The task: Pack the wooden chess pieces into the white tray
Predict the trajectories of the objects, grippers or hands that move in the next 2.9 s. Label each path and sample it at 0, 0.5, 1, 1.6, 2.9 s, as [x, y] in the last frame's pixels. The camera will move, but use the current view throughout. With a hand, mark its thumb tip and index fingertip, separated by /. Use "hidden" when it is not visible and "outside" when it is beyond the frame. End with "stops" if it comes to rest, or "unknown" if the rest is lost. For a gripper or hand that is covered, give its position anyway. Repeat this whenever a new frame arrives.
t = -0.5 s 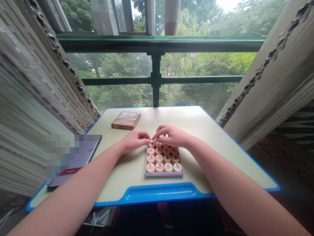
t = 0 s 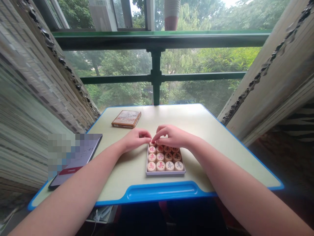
left hand: [151, 140]/[152, 141] [151, 137]/[152, 138] [166, 141]/[172, 138] [169, 141]/[173, 140] [149, 179]/[159, 133]
right hand: [158, 141]/[152, 142] [161, 136]/[155, 138] [185, 141]/[178, 142] [183, 142]/[176, 142] [184, 178]/[170, 133]

